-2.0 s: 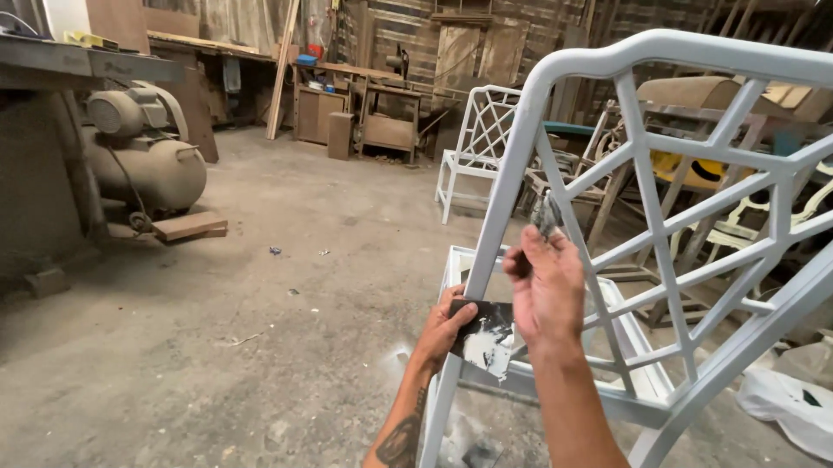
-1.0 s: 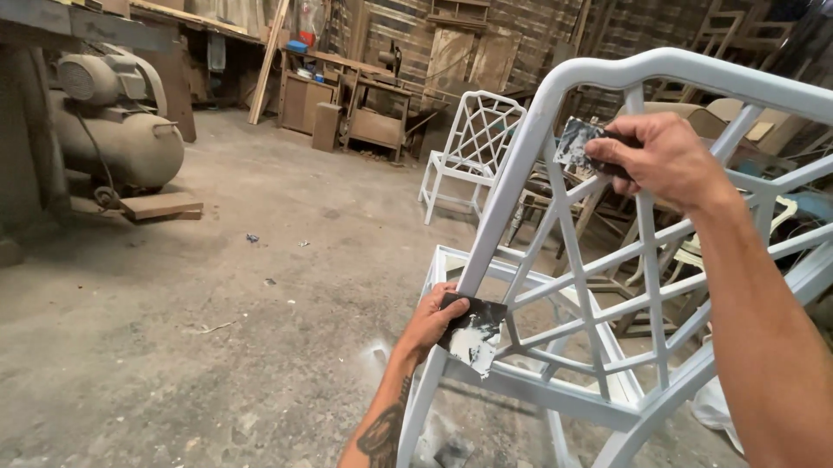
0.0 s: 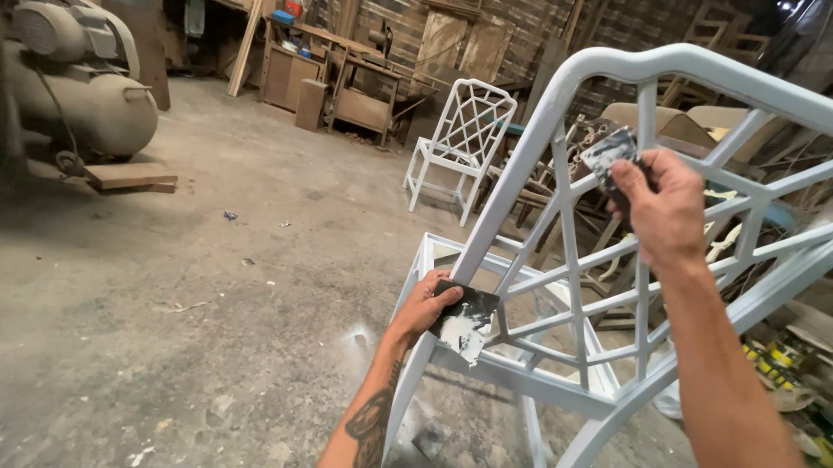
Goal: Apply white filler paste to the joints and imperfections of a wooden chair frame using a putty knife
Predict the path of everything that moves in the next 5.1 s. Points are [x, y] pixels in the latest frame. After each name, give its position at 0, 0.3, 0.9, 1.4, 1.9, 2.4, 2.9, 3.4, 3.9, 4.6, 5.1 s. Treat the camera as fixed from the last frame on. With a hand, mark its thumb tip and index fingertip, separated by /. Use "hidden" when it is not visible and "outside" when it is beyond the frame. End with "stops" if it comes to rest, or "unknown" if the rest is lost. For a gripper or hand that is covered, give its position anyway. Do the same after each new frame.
small putty knife: [613, 159] [593, 141] [592, 136] [586, 142] [586, 164] [580, 200] [530, 288] [596, 139] [588, 133] [581, 173] [584, 213]
wide dark scraper blade with white filler: [463, 320] [465, 320] [466, 321] [465, 321] [465, 321] [464, 321] [484, 274] [462, 270] [470, 287] stops
left hand: [460, 291]/[462, 292] [460, 292]/[461, 295] [461, 292]/[464, 281] [460, 290]/[466, 289] [462, 290]/[466, 289] [461, 291]/[464, 293] [460, 249]/[465, 248] [441, 243]/[449, 246] [455, 258]/[465, 247] stops
right hand: [619, 166]/[618, 169] [597, 140]/[600, 152] [594, 125]/[601, 150] [585, 134]/[590, 156] [586, 162]/[592, 176] [580, 199]/[587, 216] [527, 271]/[534, 298] [594, 138]/[612, 155] [580, 124]/[603, 146] [578, 171]/[596, 194] [587, 211]/[599, 233]

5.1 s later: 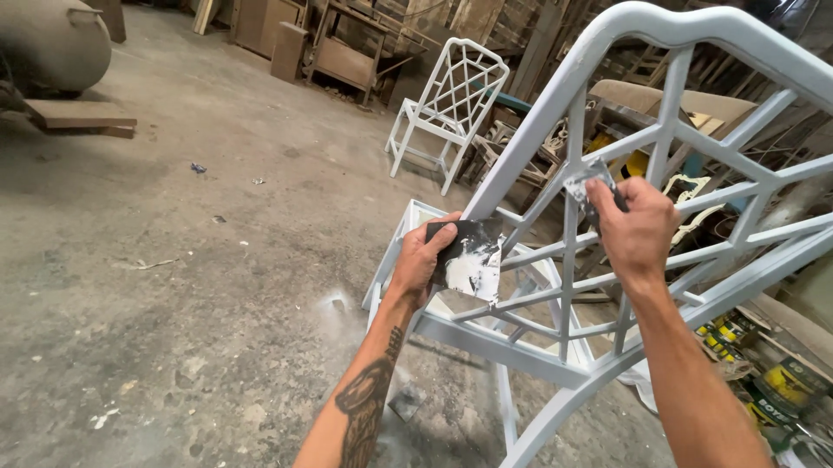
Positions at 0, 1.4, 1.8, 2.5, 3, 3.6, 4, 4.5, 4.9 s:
small putty knife: [591, 186] [596, 188] [592, 195] [565, 190] [578, 173] [586, 123] [589, 114] [544, 234] [543, 264]
wide dark scraper blade with white filler: [466, 259] [459, 231] [456, 225] [446, 220] [446, 219] [446, 219] [451, 222] [467, 227] [492, 249]
left hand: [453, 228]/[463, 217] [453, 201]/[450, 203] [448, 198]/[446, 199] [436, 191]/[435, 192] [433, 192]/[433, 191] [432, 193]/[434, 191] [438, 195]/[438, 193] [454, 200]/[454, 199] [487, 215]/[486, 210]
right hand: [594, 184]/[605, 208] [604, 180]/[602, 201] [603, 187]/[603, 209] [561, 190]/[569, 207] [574, 170]/[584, 190] [583, 127]/[595, 144] [586, 113]/[599, 133] [552, 249]/[561, 244] [546, 280]/[536, 265]

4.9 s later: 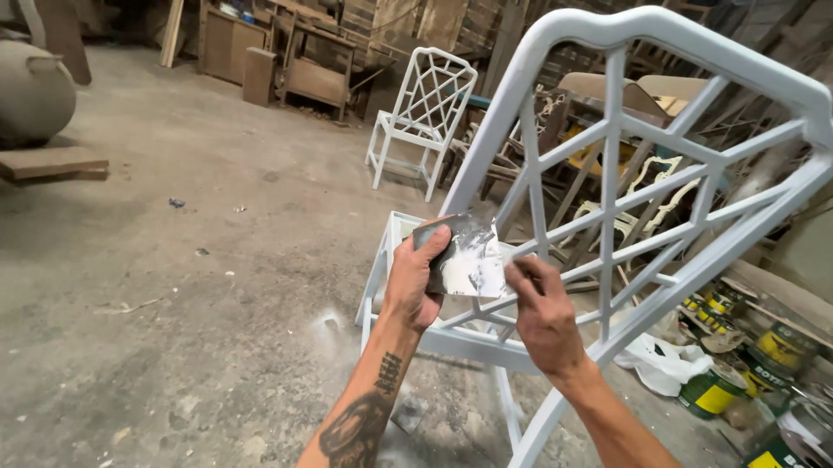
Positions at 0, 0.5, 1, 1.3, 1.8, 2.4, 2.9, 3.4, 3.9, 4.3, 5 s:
small putty knife: [513, 264] [593, 165] [572, 224] [565, 293] [602, 345] [632, 360] [639, 377] [608, 351] [781, 263] outside outside
wide dark scraper blade with white filler: [462, 255] [460, 246] [452, 247] [462, 255] [506, 279] [546, 299] [593, 316] [595, 315] [749, 103] [651, 3] [677, 85]
left hand: [453, 223]/[453, 217] [443, 221]/[444, 215] [436, 221]/[438, 219] [445, 233]/[446, 225] [497, 256]/[495, 250] [538, 275]/[538, 275] [584, 299]/[581, 285] [589, 318]/[592, 299] [738, 66]/[708, 83] outside [665, 32]/[642, 71]
right hand: [518, 280]/[506, 266] [586, 185]/[584, 173] [569, 243]/[583, 225] [568, 300]/[572, 290] [594, 354]/[590, 333] [637, 369]/[629, 343] [631, 394]/[634, 357] [598, 364]/[602, 334] [802, 278]/[768, 264] outside outside

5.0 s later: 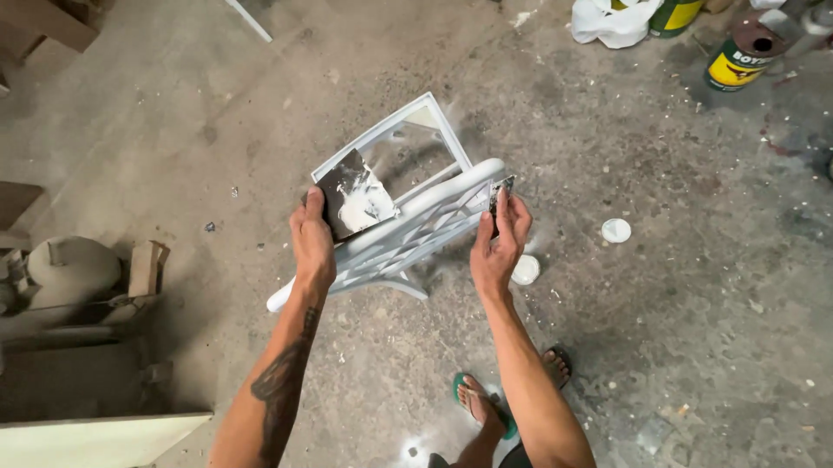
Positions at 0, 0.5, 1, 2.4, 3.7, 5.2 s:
right hand: [487, 213]/[501, 191] [485, 217]/[499, 194] [483, 210]/[496, 188] [474, 214]/[486, 191] [506, 204]/[506, 179] [487, 217]/[491, 193]

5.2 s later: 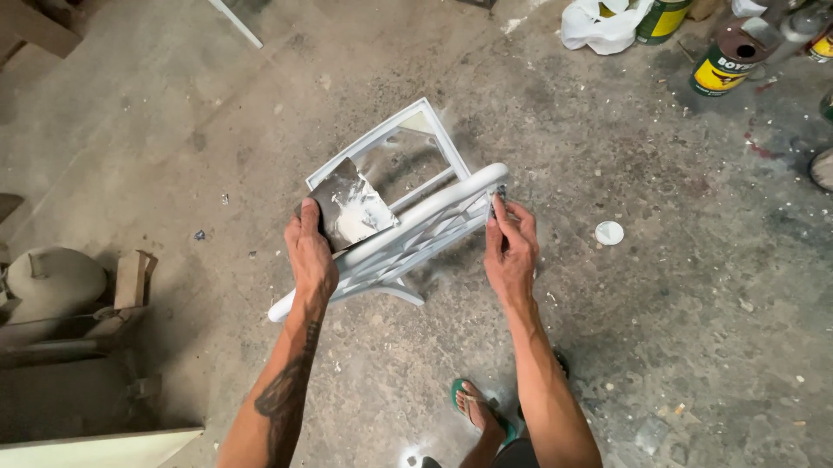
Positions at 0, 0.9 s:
small putty knife: [497, 199] [513, 228]
right hand: [491, 222]/[495, 198] [510, 242]/[517, 228]

